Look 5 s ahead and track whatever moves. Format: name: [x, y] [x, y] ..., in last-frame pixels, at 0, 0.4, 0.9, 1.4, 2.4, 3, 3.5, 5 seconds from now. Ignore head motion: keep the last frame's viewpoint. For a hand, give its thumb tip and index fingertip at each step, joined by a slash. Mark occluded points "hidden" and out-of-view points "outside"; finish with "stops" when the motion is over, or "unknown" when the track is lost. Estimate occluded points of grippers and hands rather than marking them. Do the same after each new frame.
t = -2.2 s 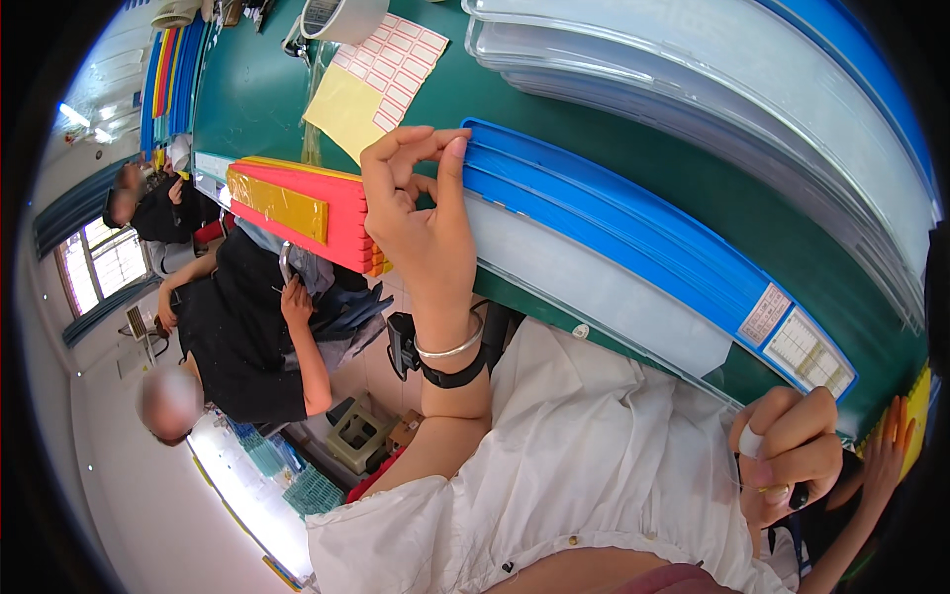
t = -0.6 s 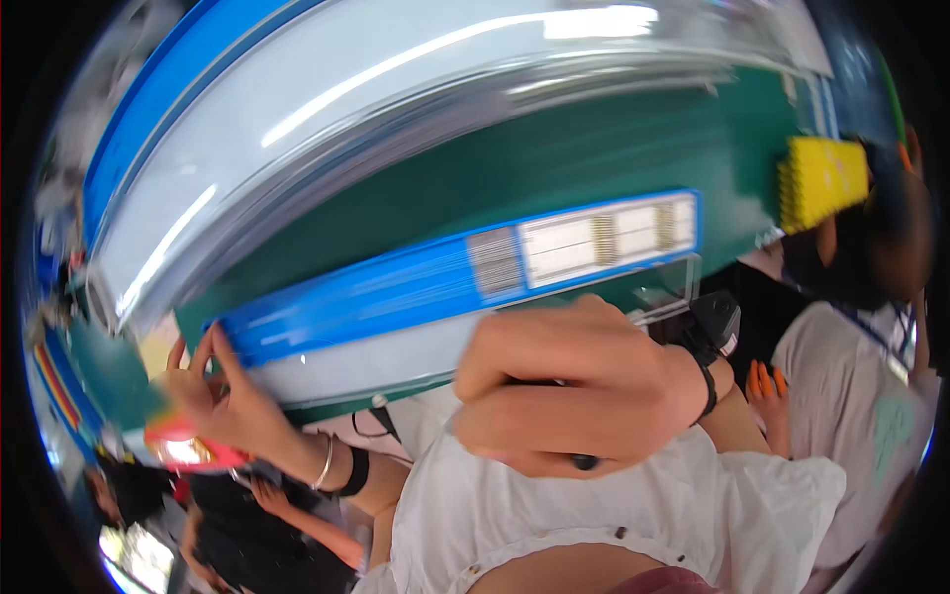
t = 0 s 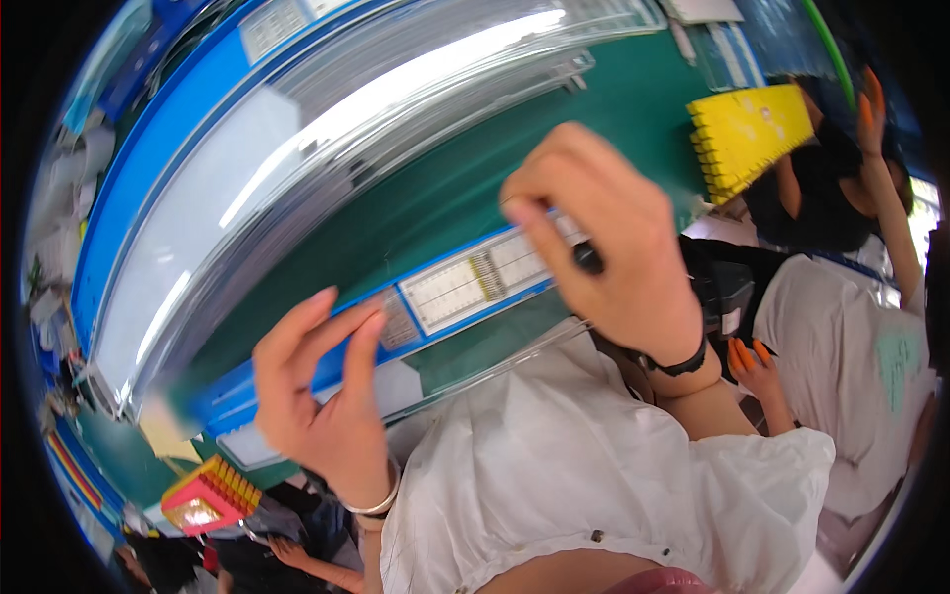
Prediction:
black-handled pliers: [586, 255] [706, 198] [577, 232] [565, 233] [575, 228] [582, 227] [572, 226] [664, 207]
small gold fishing hook: hidden [476, 168] [476, 168] [476, 168] [476, 168] [476, 168] [476, 168] [527, 252]
left hand: [369, 314]/[325, 292] [439, 268]/[407, 241] [451, 269]/[400, 255] [452, 269]/[400, 265] [523, 379]/[492, 269] [527, 370]/[491, 270] [520, 370]/[483, 268] [493, 262]/[465, 282]
right hand: [524, 206]/[528, 201] [599, 188]/[685, 107] [577, 291]/[624, 189] [562, 302]/[601, 207] [570, 230]/[607, 204] [587, 209]/[619, 206] [578, 208]/[613, 204] [671, 194]/[696, 179]

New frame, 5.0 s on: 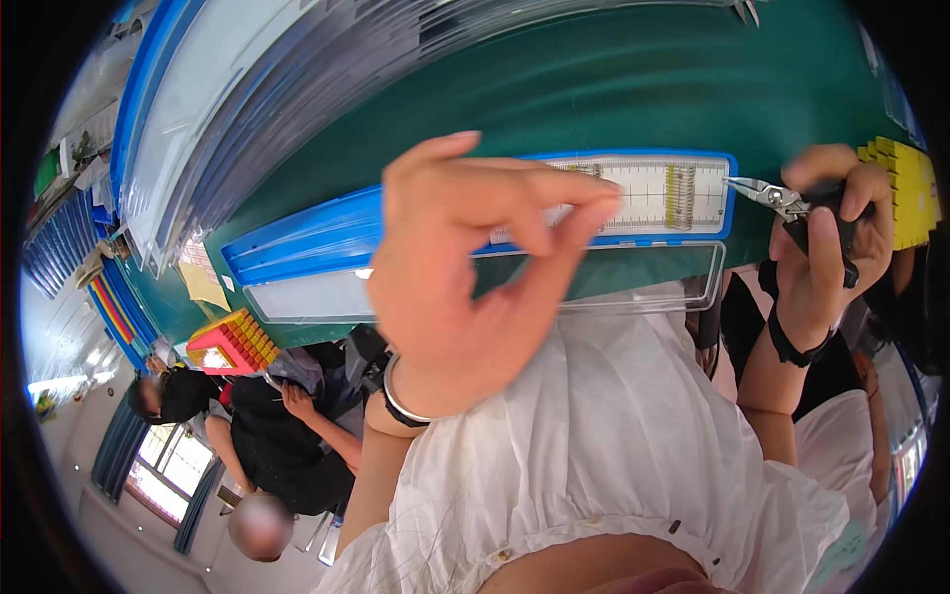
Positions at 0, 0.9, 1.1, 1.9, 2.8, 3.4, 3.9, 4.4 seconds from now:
black-handled pliers: [802, 211] [767, 257] [769, 250] [778, 189] stops
small gold fishing hook: [620, 195] [670, 245] [678, 239] hidden hidden hidden hidden hidden
left hand: [572, 192]/[519, 213] [629, 241]/[593, 211] [642, 284]/[618, 223] [637, 326]/[656, 193] unknown
right hand: [815, 200]/[846, 198] [789, 266]/[830, 243] [792, 254]/[826, 240] [792, 177]/[827, 192] [790, 181]/[827, 197] [794, 182]/[829, 198] [783, 182]/[823, 198] [773, 177]/[816, 196]

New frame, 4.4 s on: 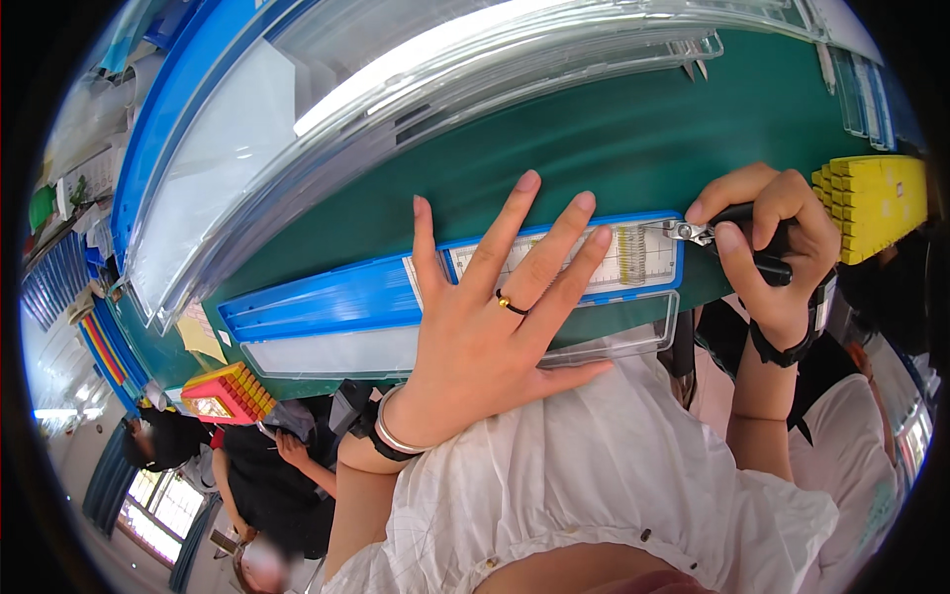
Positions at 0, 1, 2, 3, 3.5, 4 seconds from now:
black-handled pliers: [715, 236] [723, 237] [756, 158] [711, 187] stops
right hand: [719, 224]/[760, 236] [724, 223]/[766, 227] [737, 161]/[791, 163] unknown

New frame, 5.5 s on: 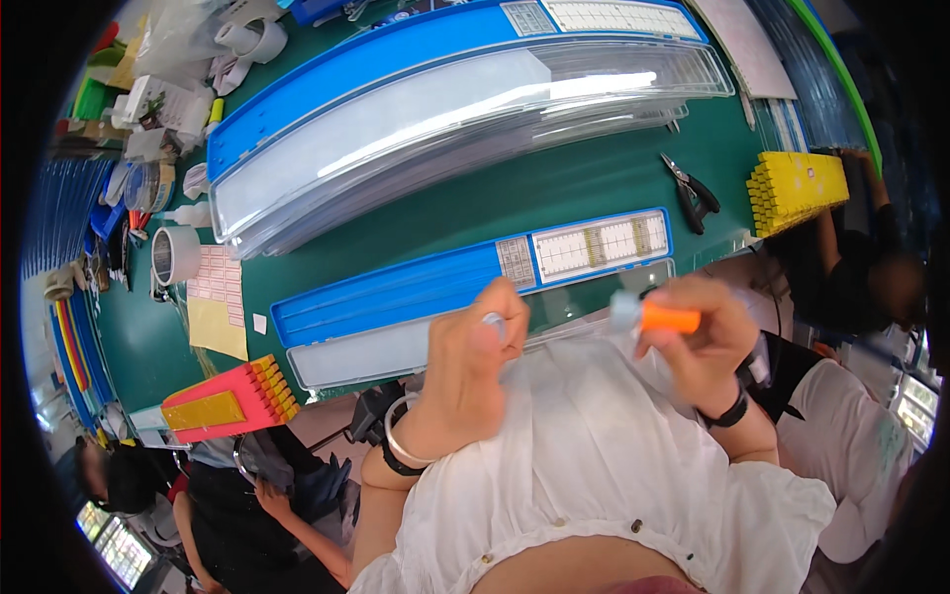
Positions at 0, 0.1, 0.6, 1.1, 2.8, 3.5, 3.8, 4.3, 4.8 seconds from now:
orange and grey stamp: [658, 316] [692, 262] [679, 237] [674, 234] [673, 236] [753, 241] [574, 343] [606, 353] [732, 191]
small grey stamp cap: [493, 324] [469, 322] [430, 314] [423, 315] [416, 318] [404, 301] [533, 325] [569, 342] [710, 181]
left hand: [495, 321]/[505, 348] [456, 310]/[480, 343] [407, 286]/[447, 325] [402, 286]/[443, 324] [392, 287]/[438, 325] [378, 263]/[437, 306] [494, 277]/[594, 278] [431, 337]/[602, 261] [620, 415]/[605, 266]
right hand: [640, 331]/[654, 292] [677, 281]/[690, 251] [677, 252]/[678, 230] [669, 253]/[673, 225] [670, 248]/[682, 228] [738, 263]/[748, 232] [573, 358]/[582, 329] [598, 353]/[614, 338] [705, 203]/[745, 174]

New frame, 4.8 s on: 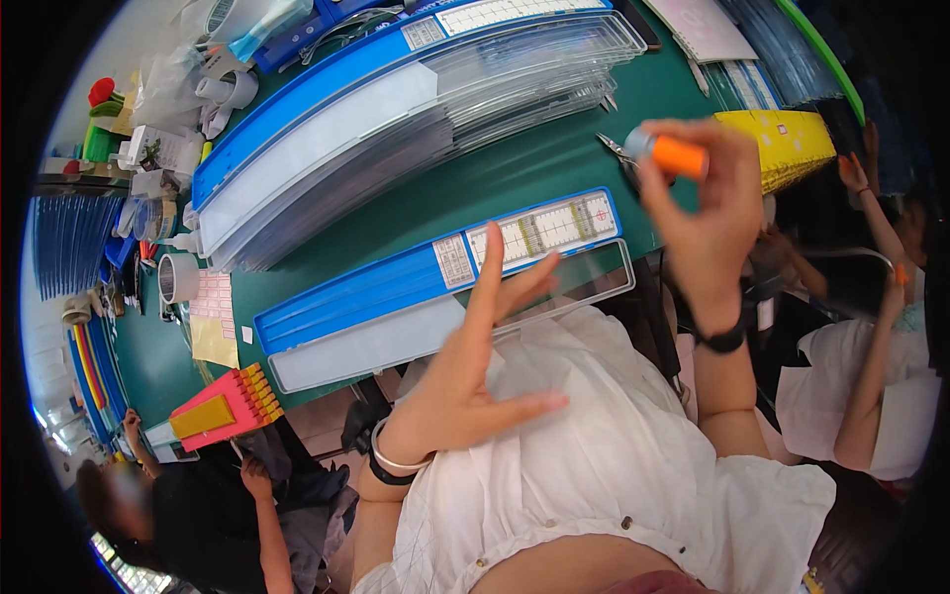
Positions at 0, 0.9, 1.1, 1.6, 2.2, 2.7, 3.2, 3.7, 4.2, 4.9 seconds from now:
long blue hook case with clear lid and navy label: [423, 293] [418, 271] [417, 272] [415, 275] [426, 266] [409, 315] [413, 312] [548, 316] [565, 293] outside
orange and grey stamp: [669, 153] [671, 120] stops
small grey stamp cap: [635, 144] [659, 129] stops
left hand: [539, 399]/[524, 248] [404, 304]/[372, 249] [401, 313]/[361, 249] [381, 314]/[336, 263] [378, 307]/[337, 256] [337, 321]/[314, 258] [339, 318]/[322, 257] [340, 325]/[321, 295] [334, 331]/[305, 305] [214, 228]/[183, 220]
right hand: [641, 171]/[675, 128] [588, 237]/[575, 178] [569, 253]/[554, 187] [555, 258]/[544, 192] [582, 261]/[585, 179] [570, 365]/[617, 275] [565, 366]/[611, 271] [779, 338]/[786, 211] [814, 222]/[782, 172] unknown

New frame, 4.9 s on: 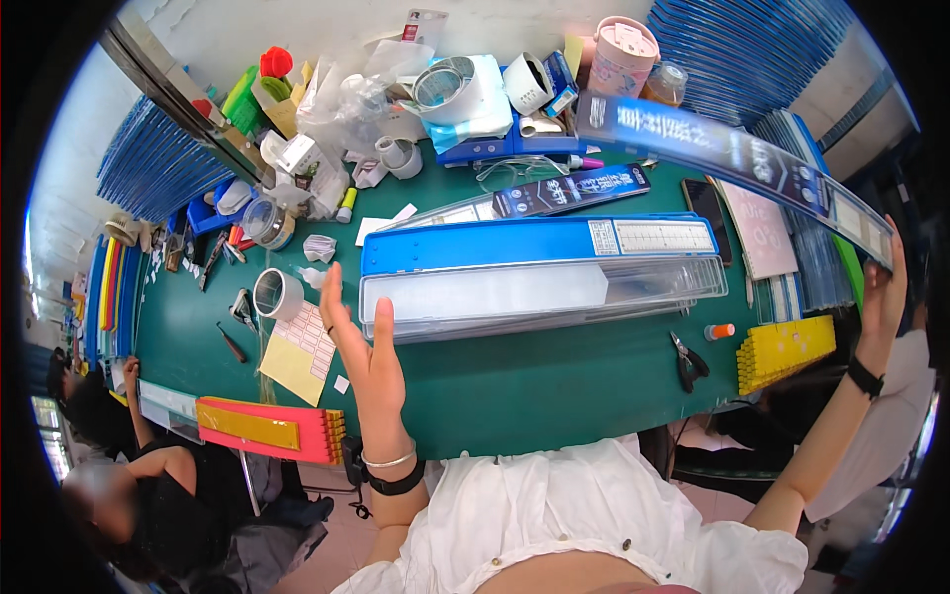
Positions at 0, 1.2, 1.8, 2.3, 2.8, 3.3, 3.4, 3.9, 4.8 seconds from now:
long blue hook case with clear lid and navy label: [764, 166] [634, 194] [590, 211] [508, 232] [507, 219] stops
long blue hook case with clear lid and navy label: [527, 199] [527, 199] [527, 199] [527, 199] [495, 195] [494, 190] [492, 188] [575, 3] [755, 32]
left hand: [379, 301]/[337, 269] [385, 312]/[363, 269] [385, 310]/[364, 271] [385, 313]/[368, 272] [385, 313]/[369, 269] [385, 313]/[370, 265] [386, 312]/[369, 264] [389, 309]/[370, 257] [400, 303]/[378, 252]
right hand: [888, 240]/[881, 217] [762, 167]/[761, 145] [719, 199]/[712, 180] [648, 226]/[632, 214] [596, 208]/[584, 172] [588, 207]/[580, 182] [588, 200]/[580, 178] [650, 97]/[640, 71] [731, 128]/[721, 99]

